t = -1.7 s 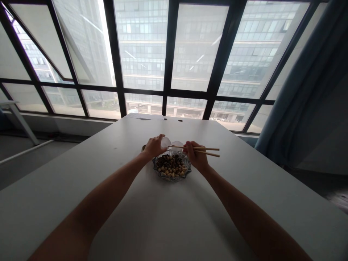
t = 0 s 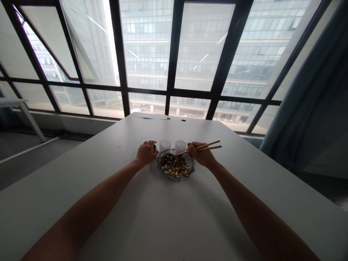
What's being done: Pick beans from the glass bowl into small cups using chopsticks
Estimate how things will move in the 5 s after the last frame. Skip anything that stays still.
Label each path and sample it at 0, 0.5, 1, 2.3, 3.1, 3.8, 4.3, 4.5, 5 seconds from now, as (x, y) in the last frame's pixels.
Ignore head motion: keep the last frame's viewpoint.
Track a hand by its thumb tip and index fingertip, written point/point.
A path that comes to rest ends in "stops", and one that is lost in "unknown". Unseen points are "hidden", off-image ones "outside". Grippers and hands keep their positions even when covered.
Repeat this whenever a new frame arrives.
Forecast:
pair of wooden chopsticks: (198, 149) (193, 153) (204, 146) (190, 150) (185, 154) (199, 144) (201, 144) (202, 144) (208, 142)
left hand: (155, 149)/(156, 143) (155, 149)/(157, 143) (155, 154)/(150, 141) (155, 157)/(153, 143) (156, 154)/(151, 142) (156, 153)/(150, 143) (168, 147)/(163, 136) (170, 147)/(166, 137) (168, 147)/(170, 135)
right hand: (186, 145)/(189, 154) (181, 150)/(187, 159) (196, 138)/(197, 146) (179, 143)/(182, 153) (173, 150)/(179, 157) (191, 137)/(192, 145) (192, 138)/(196, 147) (194, 137)/(197, 146) (200, 135)/(201, 144)

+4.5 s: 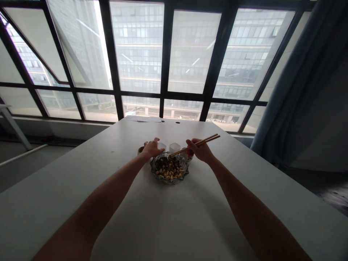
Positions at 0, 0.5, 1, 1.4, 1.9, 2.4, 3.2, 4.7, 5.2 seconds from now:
pair of wooden chopsticks: (195, 146) (200, 144) (207, 140) (210, 140) (212, 140) (215, 140) (210, 142) (195, 147) (210, 141)
left hand: (164, 150)/(160, 140) (162, 150)/(164, 138) (177, 150)/(173, 139) (173, 147)/(179, 136) (175, 150)/(173, 139) (191, 160)/(189, 146) (187, 161)/(193, 150) (151, 163)/(153, 163) (151, 163)/(153, 163)
right hand: (186, 140)/(190, 148) (192, 138)/(194, 146) (200, 133)/(201, 142) (202, 132)/(203, 141) (203, 132)/(204, 141) (205, 134)/(209, 142) (197, 140)/(203, 146) (184, 145)/(189, 153) (200, 132)/(201, 142)

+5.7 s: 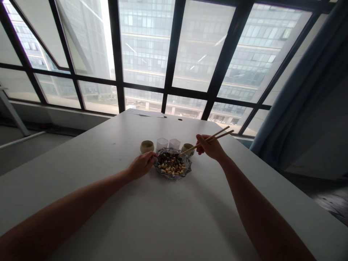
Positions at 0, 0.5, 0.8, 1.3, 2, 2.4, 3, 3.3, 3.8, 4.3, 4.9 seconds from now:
pair of wooden chopsticks: (207, 142) (205, 142) (208, 141) (215, 137) (202, 146) (194, 147) (192, 149) stops
left hand: (154, 158)/(156, 158) (155, 158)/(157, 159) (155, 158)/(157, 159) (156, 162)/(157, 159) (157, 165)/(157, 160) (157, 164)/(156, 159) (158, 164)/(157, 160) (158, 164)/(157, 160) (158, 164)/(157, 160) (150, 151)/(150, 150) (151, 147)/(147, 138)
right hand: (197, 135)/(198, 145) (197, 135)/(197, 145) (204, 129)/(203, 140) (204, 129)/(203, 139) (191, 140)/(196, 151) (184, 142)/(187, 152) (180, 144)/(184, 154) stops

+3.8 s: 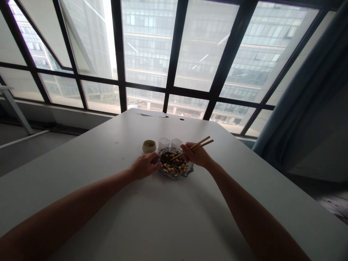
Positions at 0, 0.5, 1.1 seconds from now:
left hand: (160, 164)/(159, 159) (153, 151)/(152, 149) (153, 147)/(149, 137)

